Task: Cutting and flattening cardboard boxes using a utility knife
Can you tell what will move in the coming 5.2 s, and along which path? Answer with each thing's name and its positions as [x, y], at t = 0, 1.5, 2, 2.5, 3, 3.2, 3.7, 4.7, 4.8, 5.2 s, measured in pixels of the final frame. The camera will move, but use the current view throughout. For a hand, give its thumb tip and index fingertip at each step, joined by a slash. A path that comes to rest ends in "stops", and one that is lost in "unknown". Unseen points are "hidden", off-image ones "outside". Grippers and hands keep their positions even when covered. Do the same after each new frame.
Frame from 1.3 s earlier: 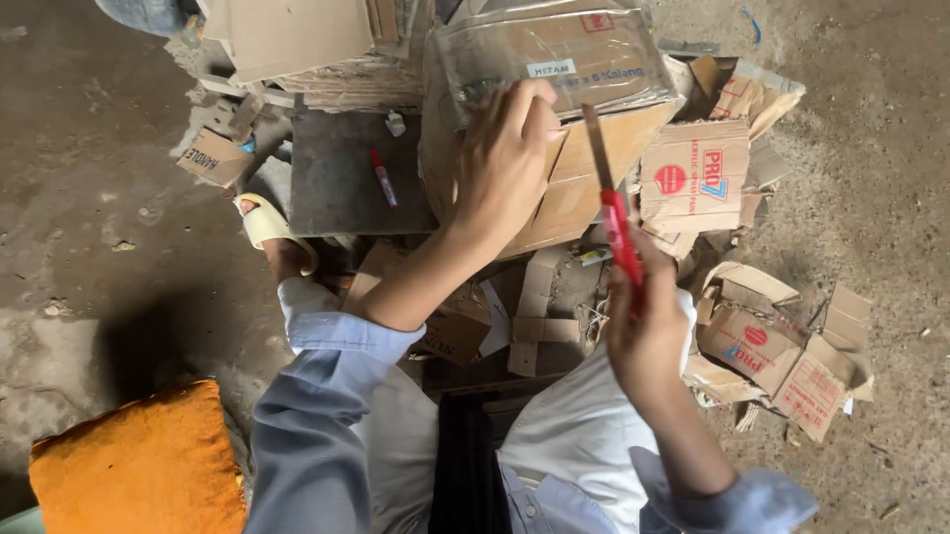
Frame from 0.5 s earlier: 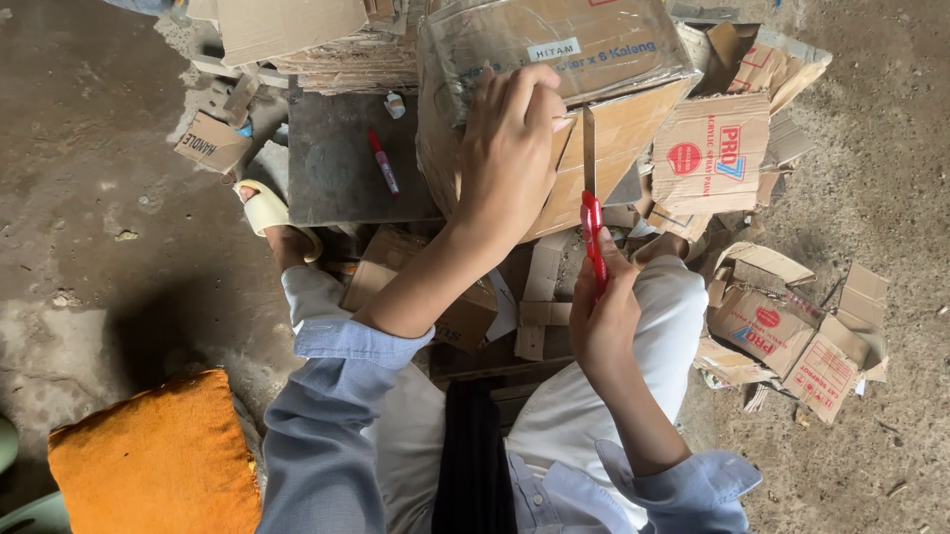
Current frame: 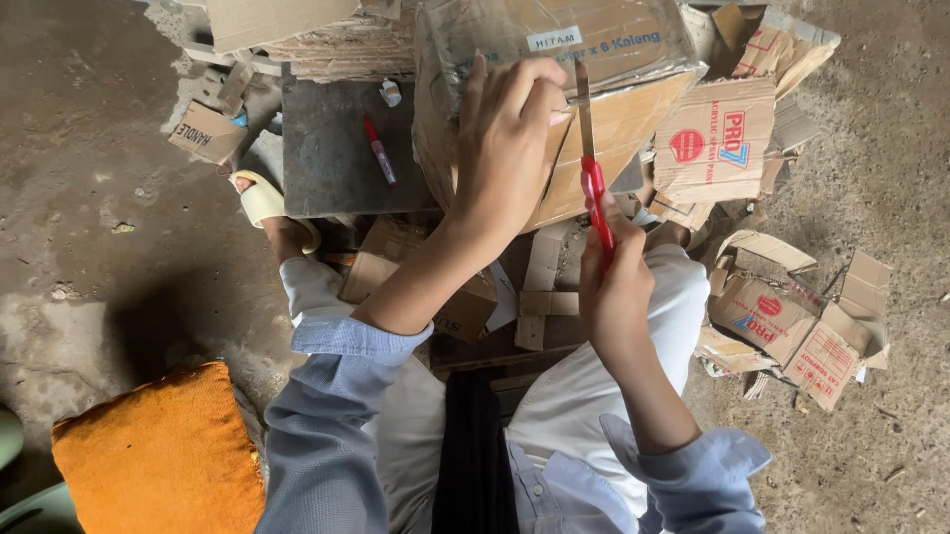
red-handled utility knife: [591, 171] [541, 262] [556, 266] [647, 230] [570, 157] [541, 177] [528, 186] [632, 191] [620, 186] [604, 189]
Sun Fresh cardboard box with white label: [552, 101] [522, 119] [495, 84] [503, 43] [499, 87] [487, 94] [467, 109] [469, 96] stops
left hand: [532, 112]/[548, 94] [454, 54]/[460, 63] outside [356, 126]/[355, 127] [369, 174]/[369, 183] [371, 191]/[367, 198] [531, 211]/[528, 189] [526, 192]/[522, 188] stops
right hand: [592, 244]/[611, 208] [544, 290]/[548, 271] [552, 292]/[560, 281] [618, 238]/[618, 232] [590, 177]/[589, 156] [576, 194]/[570, 176] [569, 205]/[565, 192] [630, 238]/[607, 182] [628, 230]/[596, 180] [636, 240]/[603, 184]

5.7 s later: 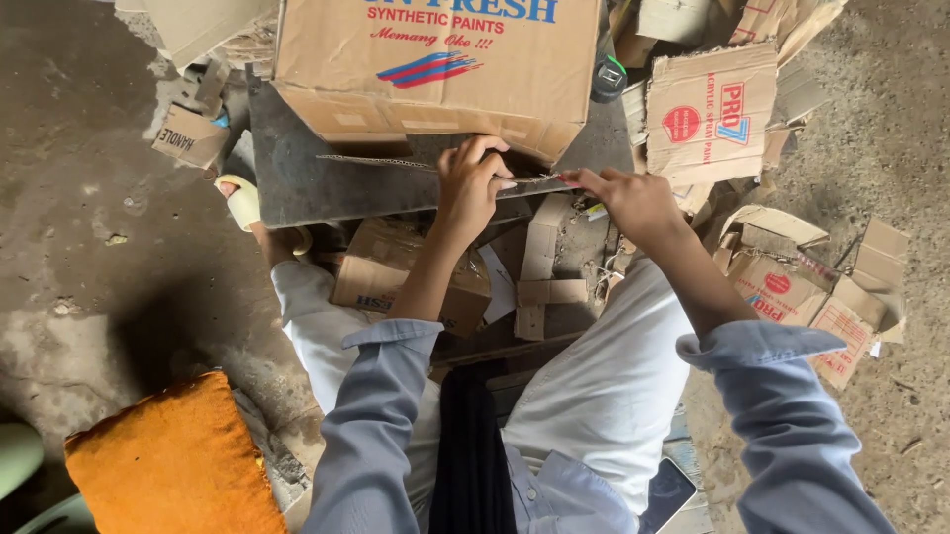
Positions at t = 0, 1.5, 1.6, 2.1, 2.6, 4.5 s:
red-handled utility knife: [566, 178] [578, 194] [593, 185] [606, 166] [651, 106] [681, 211]
Sun Fresh cardboard box with white label: [436, 71] [452, 71] [452, 71] [433, 69] [444, 55] [528, 50]
left hand: [510, 183]/[503, 179] [563, 126]/[574, 78] [570, 124]/[577, 75] [538, 178]/[558, 89] [550, 161]/[563, 63] outside
right hand: [591, 189]/[582, 178] [608, 207]/[610, 188] [612, 197]/[621, 181] [622, 177]/[632, 164] [667, 122]/[683, 102] [684, 246]/[689, 215]

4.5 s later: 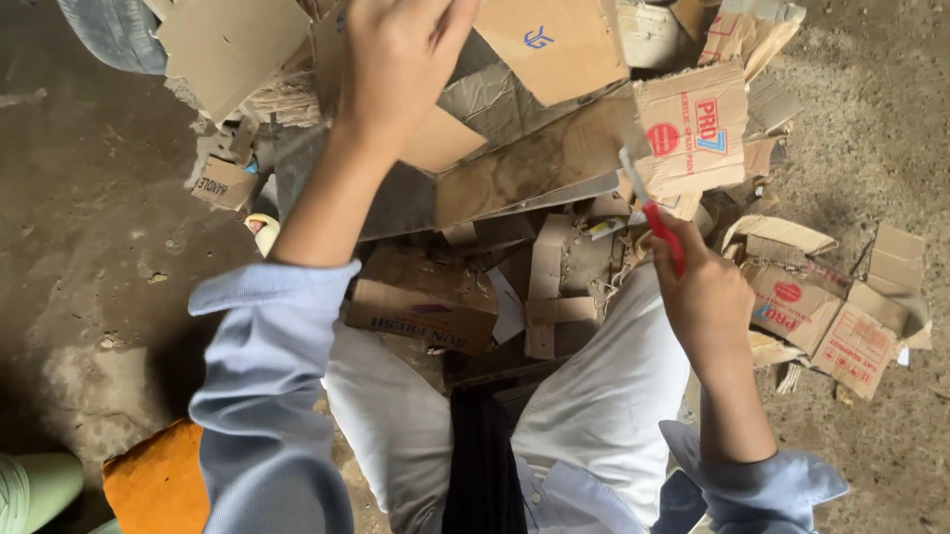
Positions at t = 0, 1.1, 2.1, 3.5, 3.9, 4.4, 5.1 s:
red-handled utility knife: [652, 214] [440, 231] [530, 203] [608, 180] [658, 234] [641, 301] [600, 256]
Sun Fresh cardboard box with white label: [482, 82] [453, 88] [476, 106] [513, 91] [533, 141] [524, 179] [529, 183]
left hand: outside/[439, 31] [338, 156]/[352, 161] [476, 179]/[481, 172] [512, 144]/[512, 129] [532, 208]/[533, 200] [529, 248]/[528, 240] [547, 128]/[550, 104]
right hand: [657, 245]/[660, 217] [457, 263]/[456, 246] [539, 215]/[531, 208] [620, 205]/[609, 188] [669, 258]/[657, 248] [653, 327]/[650, 314] [597, 290]/[605, 265]

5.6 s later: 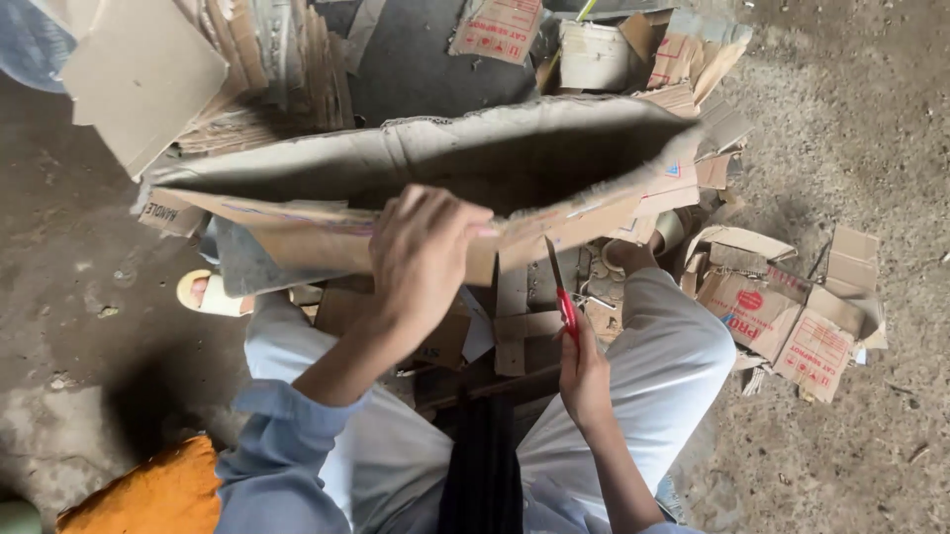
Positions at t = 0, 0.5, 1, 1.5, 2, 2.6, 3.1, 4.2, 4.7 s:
red-handled utility knife: [564, 301] [501, 324] [454, 296] [446, 246] [459, 243] [450, 230] stops
Sun Fresh cardboard box with white label: [438, 185] [394, 220] [391, 220] [395, 211] [398, 212] [402, 209] [394, 208] stops
left hand: [478, 220]/[483, 217] [428, 226]/[423, 226] [437, 223]/[429, 221] [437, 220]/[428, 220] [425, 202]/[425, 207] [415, 207]/[422, 206] [411, 207]/[423, 205] [416, 200]/[423, 201] [427, 199]/[423, 200]
right hand: [568, 337]/[570, 304] [509, 365]/[514, 327] [467, 327]/[453, 288] [471, 292]/[452, 255] [489, 284]/[461, 240] [480, 263]/[453, 222] stops

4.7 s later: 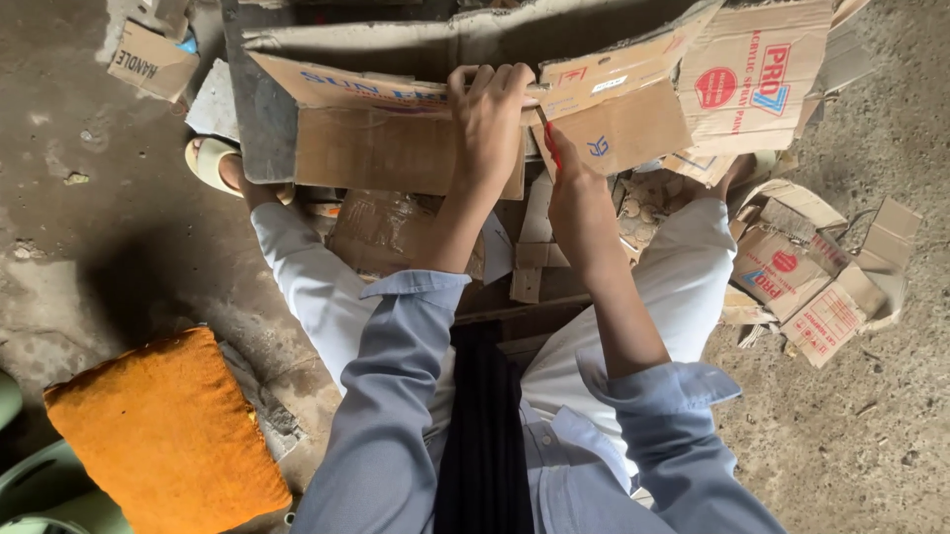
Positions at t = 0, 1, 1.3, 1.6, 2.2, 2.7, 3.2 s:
red-handled utility knife: [549, 136] [536, 113] [544, 146] [546, 133] [538, 137] [531, 128] [551, 144]
left hand: [522, 88]/[523, 88] [527, 80]/[527, 77] [515, 77]/[523, 86] [533, 87]/[527, 80] [505, 80]/[522, 79] [514, 83]/[524, 75] [452, 104]/[463, 99]
right hand: [571, 173]/[554, 127] [556, 161]/[543, 114] [568, 184]/[552, 142] [571, 192]/[551, 141] [556, 164]/[543, 125] [563, 179]/[537, 132] [563, 174]/[552, 136]

